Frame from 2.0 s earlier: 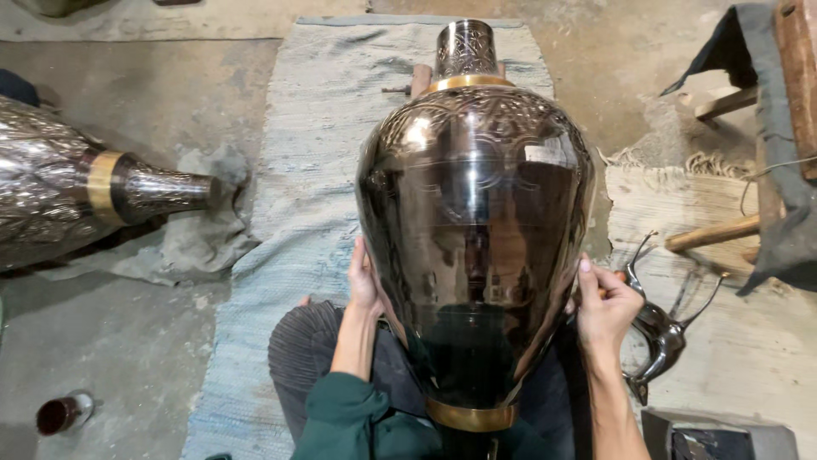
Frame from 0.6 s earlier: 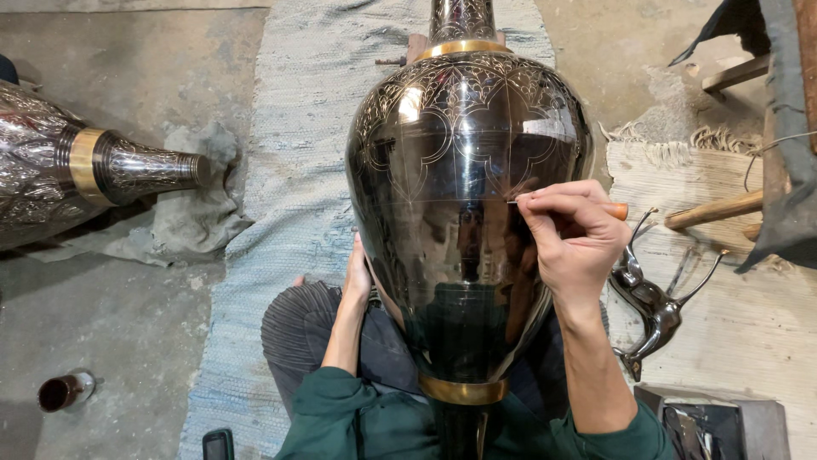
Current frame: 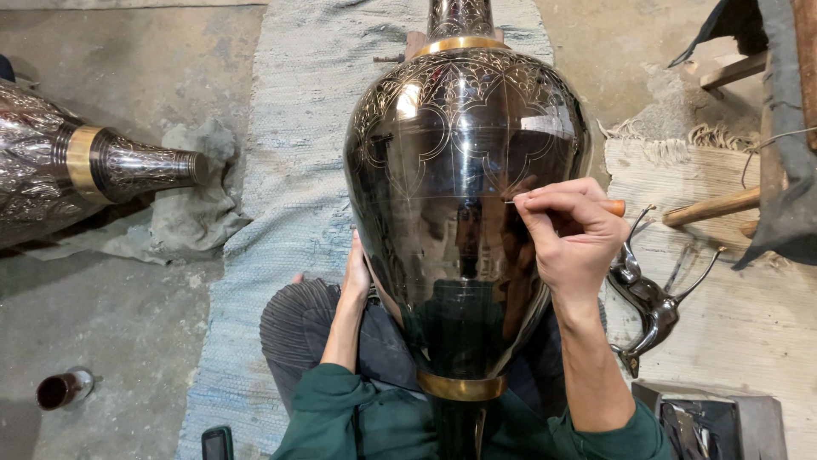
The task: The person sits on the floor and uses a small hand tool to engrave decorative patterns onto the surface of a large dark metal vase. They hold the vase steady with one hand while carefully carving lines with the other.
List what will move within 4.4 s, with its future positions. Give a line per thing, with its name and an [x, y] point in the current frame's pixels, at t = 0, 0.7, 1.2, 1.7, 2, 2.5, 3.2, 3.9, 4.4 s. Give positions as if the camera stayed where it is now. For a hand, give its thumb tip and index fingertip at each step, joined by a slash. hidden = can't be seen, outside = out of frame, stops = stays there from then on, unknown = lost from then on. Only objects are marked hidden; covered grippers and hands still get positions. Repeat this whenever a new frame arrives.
orange-handled engraving tool: [566, 204] [564, 218] [561, 229] [560, 242] [559, 249] [559, 258] [590, 274] [576, 280] hidden
left hand: [354, 232]/[374, 225] [354, 230]/[376, 222] [354, 230]/[376, 223] [355, 229]/[379, 223] [355, 230]/[377, 223] [355, 230]/[378, 224] [349, 220]/[387, 204] [365, 238]/[354, 208] [363, 237]/[375, 209]
right hand: [518, 198]/[528, 201] [518, 212]/[526, 216] [516, 224]/[523, 226] [515, 237]/[524, 239] [514, 245]/[523, 248] [513, 252]/[522, 253] [563, 252]/[571, 232] [574, 252]/[565, 242] [578, 255]/[564, 275]

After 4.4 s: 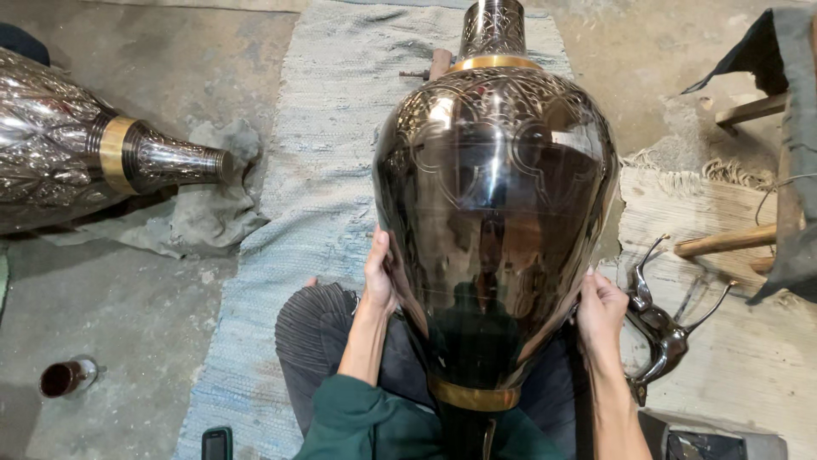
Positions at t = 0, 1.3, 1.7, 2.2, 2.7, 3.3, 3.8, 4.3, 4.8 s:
orange-handled engraving tool: hidden [591, 219] [589, 221] [588, 228] [585, 238] [581, 251] [579, 261] [577, 270] [578, 273]
left hand: [383, 234]/[395, 209] [377, 242]/[399, 240] stops
right hand: [588, 270]/[573, 288] [549, 209]/[560, 204] [545, 210]/[554, 217] [544, 219]/[554, 226] [542, 228]/[550, 235] [539, 241]/[548, 248] [536, 251]/[545, 256] [534, 261]/[542, 267] [536, 263]/[543, 269]

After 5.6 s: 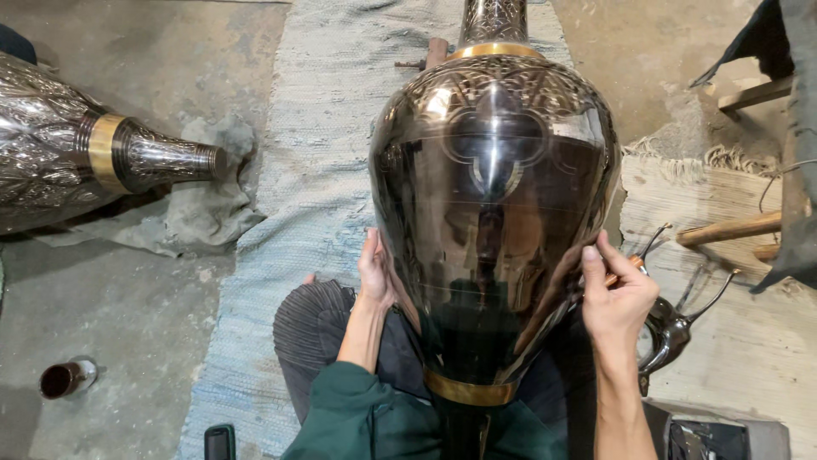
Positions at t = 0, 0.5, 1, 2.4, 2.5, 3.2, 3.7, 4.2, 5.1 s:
orange-handled engraving tool: [613, 277] [606, 283] [599, 211] [591, 217] [591, 218] [588, 235] [585, 248] [583, 258] [641, 268]
left hand: [371, 229]/[403, 212] [398, 247]/[378, 211] [384, 253]/[396, 246] [384, 250]/[396, 239] [383, 251]/[395, 240] [384, 251]/[394, 240] [385, 249]/[396, 240] [385, 249]/[396, 238] [375, 229]/[400, 215]
right hand: [589, 252]/[606, 233] [597, 261]/[593, 240] [554, 202]/[571, 188] [543, 210]/[555, 215] [544, 211]/[556, 217] [542, 227]/[552, 233] [539, 240]/[550, 245] [538, 249]/[547, 253] [615, 253]/[618, 236]

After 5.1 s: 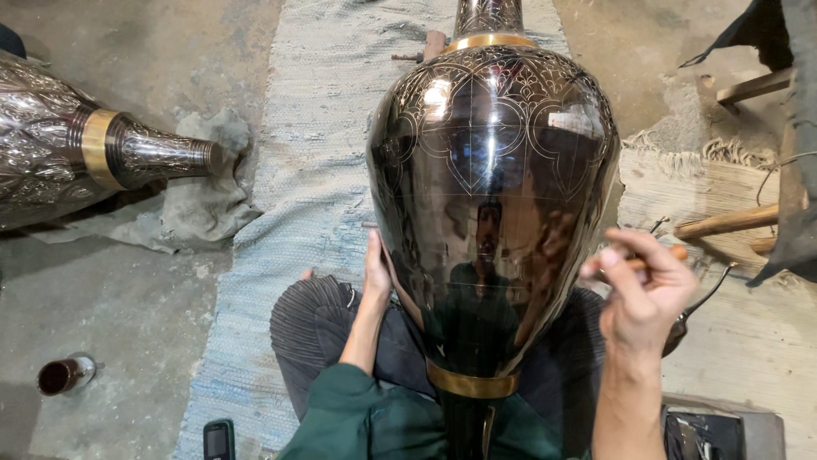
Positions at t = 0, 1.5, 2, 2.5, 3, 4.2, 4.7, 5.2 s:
orange-handled engraving tool: [634, 263] [643, 253] [604, 214] [601, 213] [600, 216] [593, 235] [591, 247] [588, 255]
left hand: [370, 228]/[395, 214] [378, 250]/[382, 228] [375, 249]/[390, 240] [375, 249]/[394, 242] stops
right hand: [609, 249]/[611, 232] [612, 247]/[632, 221] [561, 205]/[578, 190] [560, 205]/[568, 203] [558, 208]/[565, 210] [551, 229]/[558, 230] [548, 241]/[556, 242] [546, 247]/[554, 251]

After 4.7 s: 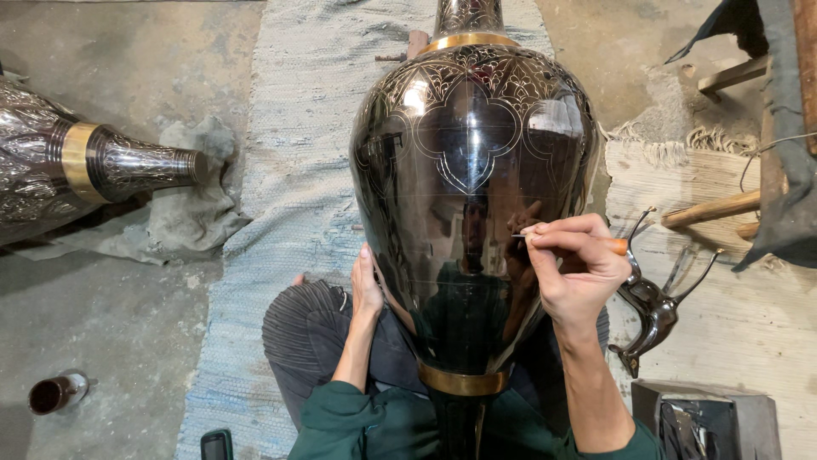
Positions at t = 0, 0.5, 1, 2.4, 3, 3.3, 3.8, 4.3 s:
orange-handled engraving tool: [571, 240] [568, 249] [566, 257] hidden [588, 223] [566, 203] stops
left hand: [361, 248]/[384, 245] [362, 248]/[384, 244] [361, 247]/[383, 243] [361, 239]/[365, 210] [361, 243]/[375, 252] stops
right hand: [529, 236]/[536, 237] [527, 242]/[534, 246] [526, 250]/[533, 253] [590, 237]/[591, 221] [551, 219]/[589, 183] [523, 198]/[539, 183] [519, 195]/[526, 197] [519, 196]/[528, 200]

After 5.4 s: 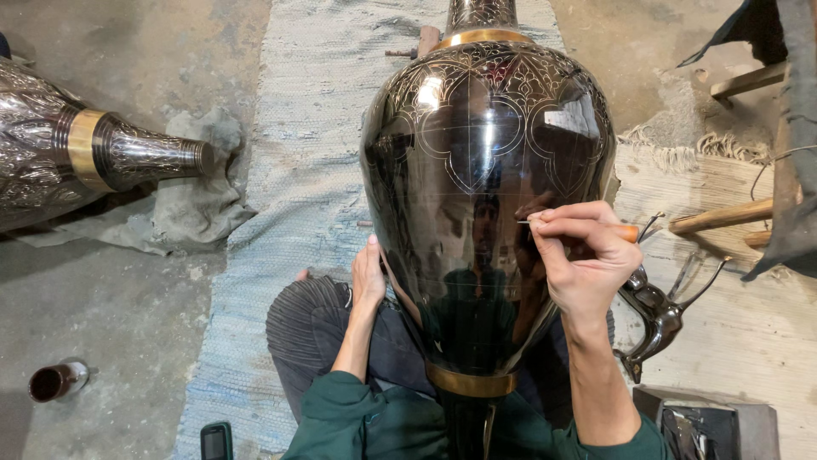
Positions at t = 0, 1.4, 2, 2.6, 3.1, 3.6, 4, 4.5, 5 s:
orange-handled engraving tool: [578, 227] [572, 253] [571, 255] [599, 257] [608, 277] [615, 261] [621, 245] [575, 201] [573, 202]
left hand: [370, 236]/[388, 251] [369, 235]/[390, 249] [370, 234]/[390, 249] [361, 225]/[391, 222] [365, 222]/[402, 210] [381, 241]/[368, 209] [379, 253]/[382, 238] [383, 257]/[388, 245] [385, 253]/[388, 242]
right hand: [532, 221]/[541, 225] [529, 245]/[537, 252] [528, 249]/[536, 255] [555, 254]/[566, 240] [584, 251]/[599, 235] [588, 253]/[582, 240] [588, 243]/[624, 206] [533, 196]/[548, 179] [530, 195]/[540, 199]

